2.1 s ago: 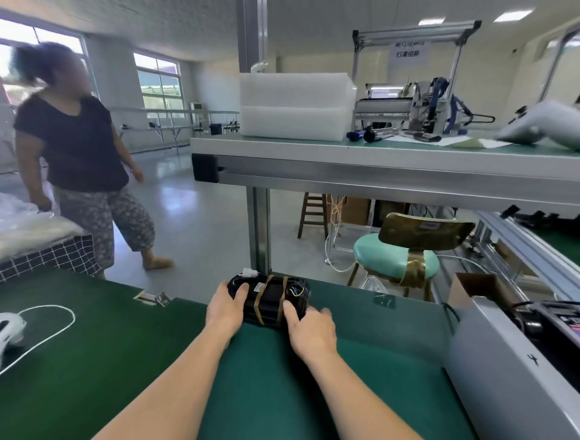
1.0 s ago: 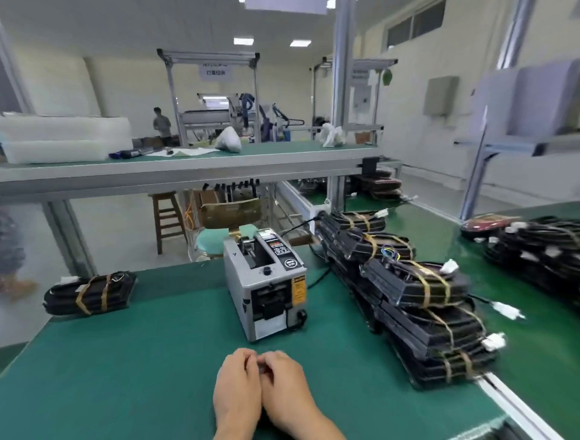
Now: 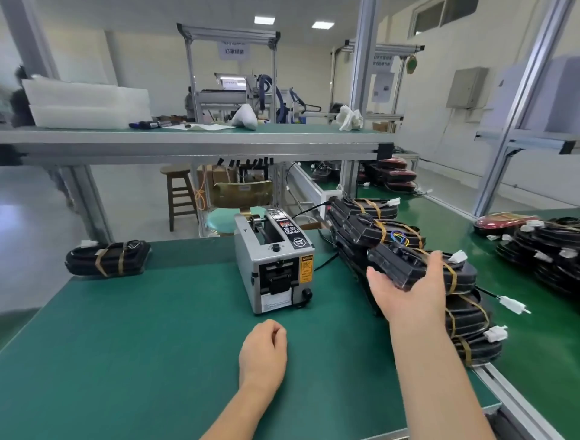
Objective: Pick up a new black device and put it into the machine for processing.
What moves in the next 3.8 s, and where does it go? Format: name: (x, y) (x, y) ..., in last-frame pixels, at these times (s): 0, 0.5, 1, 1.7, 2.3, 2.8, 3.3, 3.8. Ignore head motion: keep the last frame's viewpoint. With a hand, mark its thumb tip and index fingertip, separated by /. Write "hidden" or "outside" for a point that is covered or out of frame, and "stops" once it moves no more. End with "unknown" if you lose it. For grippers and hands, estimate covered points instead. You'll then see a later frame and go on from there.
black device with rubber bands: (422, 269) (397, 259) (276, 267) (232, 312) (231, 309) (238, 309) (231, 305) (227, 308)
left hand: (277, 328)/(283, 336) (285, 330)/(285, 332) (221, 284)/(222, 232) (218, 304)/(246, 262) (212, 302)/(226, 276) (221, 303)/(231, 273) (214, 277)/(215, 270) (210, 280)/(210, 273)
right hand: (434, 250)/(398, 251) (378, 262)/(370, 266) (290, 272)/(290, 283) (225, 277)/(223, 281) (286, 275)/(286, 279) (285, 277)/(284, 278) (233, 263)/(227, 265) (223, 271)/(216, 280)

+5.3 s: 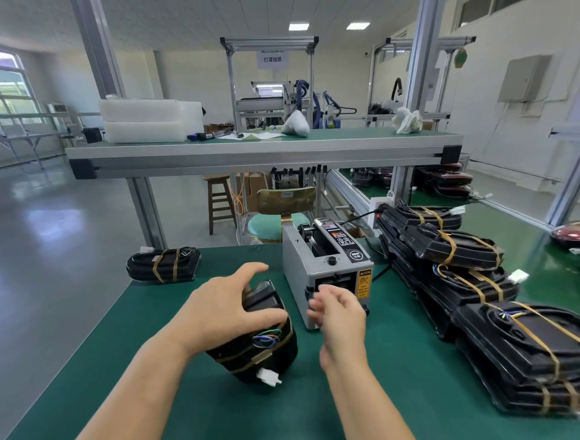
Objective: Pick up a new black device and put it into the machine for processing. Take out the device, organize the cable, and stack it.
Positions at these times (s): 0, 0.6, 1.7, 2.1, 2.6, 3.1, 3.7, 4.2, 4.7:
black device with rubber bands: (256, 337) (291, 336) (306, 346) (306, 345) (298, 347) (306, 346) (315, 346) stops
left hand: (284, 310)/(270, 270) (274, 321)/(274, 306) (271, 340)/(273, 315) (259, 329)/(277, 322) (260, 320)/(275, 319) (280, 317)/(278, 319) (327, 324)/(322, 299) (326, 329)/(319, 311) (326, 330)/(324, 304)
right hand: (319, 294)/(318, 289) (341, 290)/(338, 294) (272, 326)/(262, 329) (271, 326)/(262, 328) (310, 306)/(297, 304) (348, 287)/(345, 298) (339, 288)/(343, 292) (339, 301)/(338, 305) (335, 312)/(334, 317)

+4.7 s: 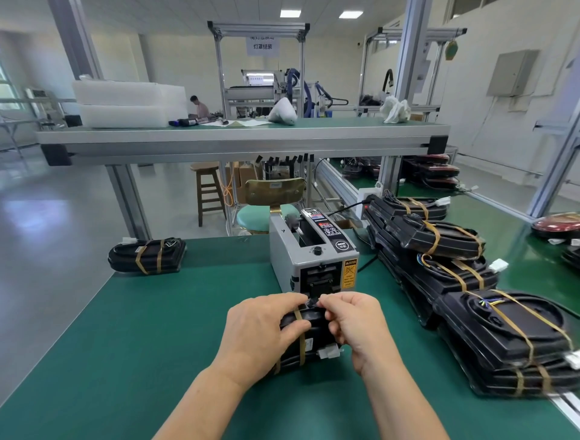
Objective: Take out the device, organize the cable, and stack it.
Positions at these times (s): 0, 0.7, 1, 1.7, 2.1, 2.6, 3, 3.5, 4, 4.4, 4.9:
black device with rubber bands: (302, 336) (303, 335) (302, 335) (303, 337) (282, 341) (272, 342) (283, 312) (280, 325) stops
left hand: (310, 320)/(308, 294) (312, 320)/(314, 301) (308, 322)/(311, 311) (314, 315)/(326, 293) (290, 336)/(308, 290) (306, 335)/(322, 299) (276, 322)/(281, 284) (274, 327)/(283, 284) (272, 330)/(282, 286) (274, 329)/(285, 292) (274, 330)/(289, 291)
right hand: (320, 301)/(318, 306) (319, 303)/(317, 311) (325, 297)/(325, 313) (330, 291)/(333, 299) (326, 280)/(324, 284) (329, 279)/(329, 282) (317, 274)/(322, 276) (300, 283)/(297, 284) (293, 286)/(291, 292) (291, 287)/(288, 291) (298, 282)/(294, 298)

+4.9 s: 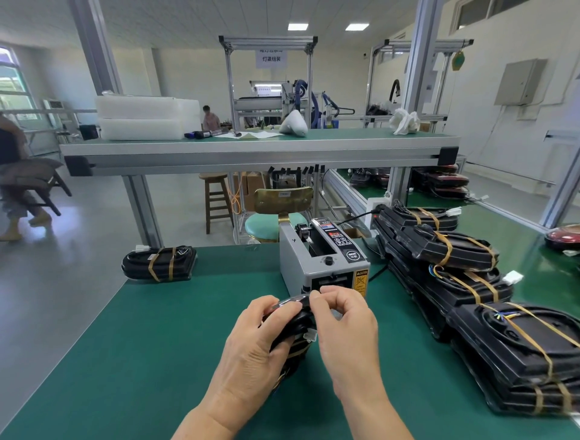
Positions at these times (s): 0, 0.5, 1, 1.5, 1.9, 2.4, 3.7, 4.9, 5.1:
black device with rubber bands: (290, 336) (287, 337) (288, 334) (290, 336) (302, 334) (279, 337) (264, 342) (277, 353) (276, 352)
left hand: (287, 340)/(303, 302) (281, 341)/(297, 301) (285, 334)/(303, 283) (306, 323)/(307, 287) (286, 337)/(303, 291) (267, 346)/(272, 304) (264, 352)/(270, 309) (239, 379)/(264, 318) (237, 377)/(266, 318)
right hand: (311, 292)/(308, 308) (294, 289)/(308, 292) (323, 294)/(317, 294) (339, 287)/(338, 292) (339, 292)/(332, 293) (301, 295)/(303, 299) (274, 314)/(270, 317) (343, 302)/(337, 302) (342, 292)/(337, 298)

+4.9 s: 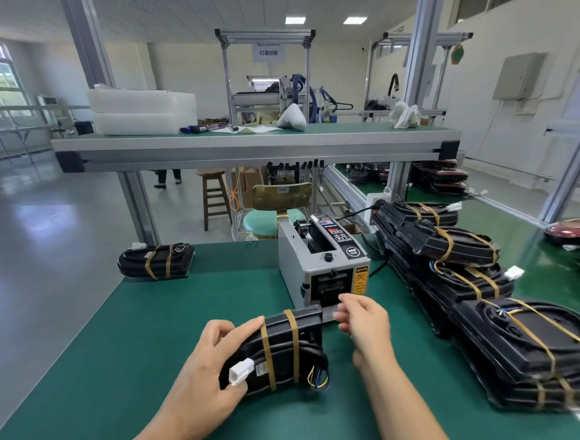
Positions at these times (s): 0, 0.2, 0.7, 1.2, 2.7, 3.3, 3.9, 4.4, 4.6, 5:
black device with rubber bands: (276, 352) (275, 351) (275, 352) (280, 355) (286, 355) (286, 356) (282, 353) (257, 346) (233, 336) (183, 308)
left hand: (239, 378)/(263, 317) (236, 376)/(266, 316) (268, 363)/(270, 319) (291, 336)/(298, 301) (291, 332)/(310, 305) (291, 337)/(309, 309) (282, 335)/(290, 306) (241, 366)/(208, 324) (213, 350)/(189, 332) (151, 306)/(128, 307)
right hand: (343, 299)/(337, 299) (342, 289)/(337, 295) (337, 287)/(336, 288) (329, 304)/(327, 306) (321, 317)/(312, 318) (306, 303)/(311, 302) (302, 323)/(302, 320) (281, 333)/(296, 310) (253, 323)/(271, 300) (187, 300)/(201, 295)

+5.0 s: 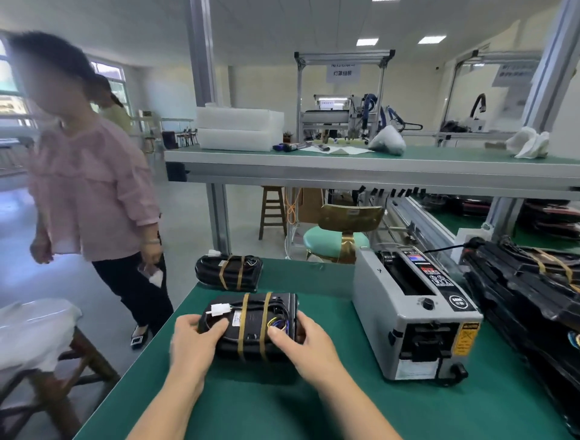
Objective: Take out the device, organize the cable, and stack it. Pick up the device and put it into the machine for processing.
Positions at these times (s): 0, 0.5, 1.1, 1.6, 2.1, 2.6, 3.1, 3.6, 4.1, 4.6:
black device with rubber bands: (251, 326) (221, 307) (212, 305) (210, 296) stops
black device with rubber bands: (553, 290) (553, 290) (553, 290) (553, 290) (553, 290) (553, 290) outside (579, 321) (479, 351) (400, 383)
left hand: (226, 320)/(204, 316) (196, 288)/(182, 285) (198, 300)/(173, 298) (297, 364)/(275, 341) (429, 437)/(411, 398) (569, 312)/(542, 325) outside/(550, 294) (572, 295)/(530, 275) (497, 348)/(484, 302) (408, 386)/(423, 329)
right hand: (268, 326)/(280, 322) (226, 316)/(240, 302) (246, 321)/(268, 302) (324, 372)/(319, 357) (446, 434)/(429, 412) (501, 412)/(484, 408) (500, 410)/(518, 429) (492, 420)/(476, 407) (523, 419)/(508, 404) (452, 362)/(446, 360)

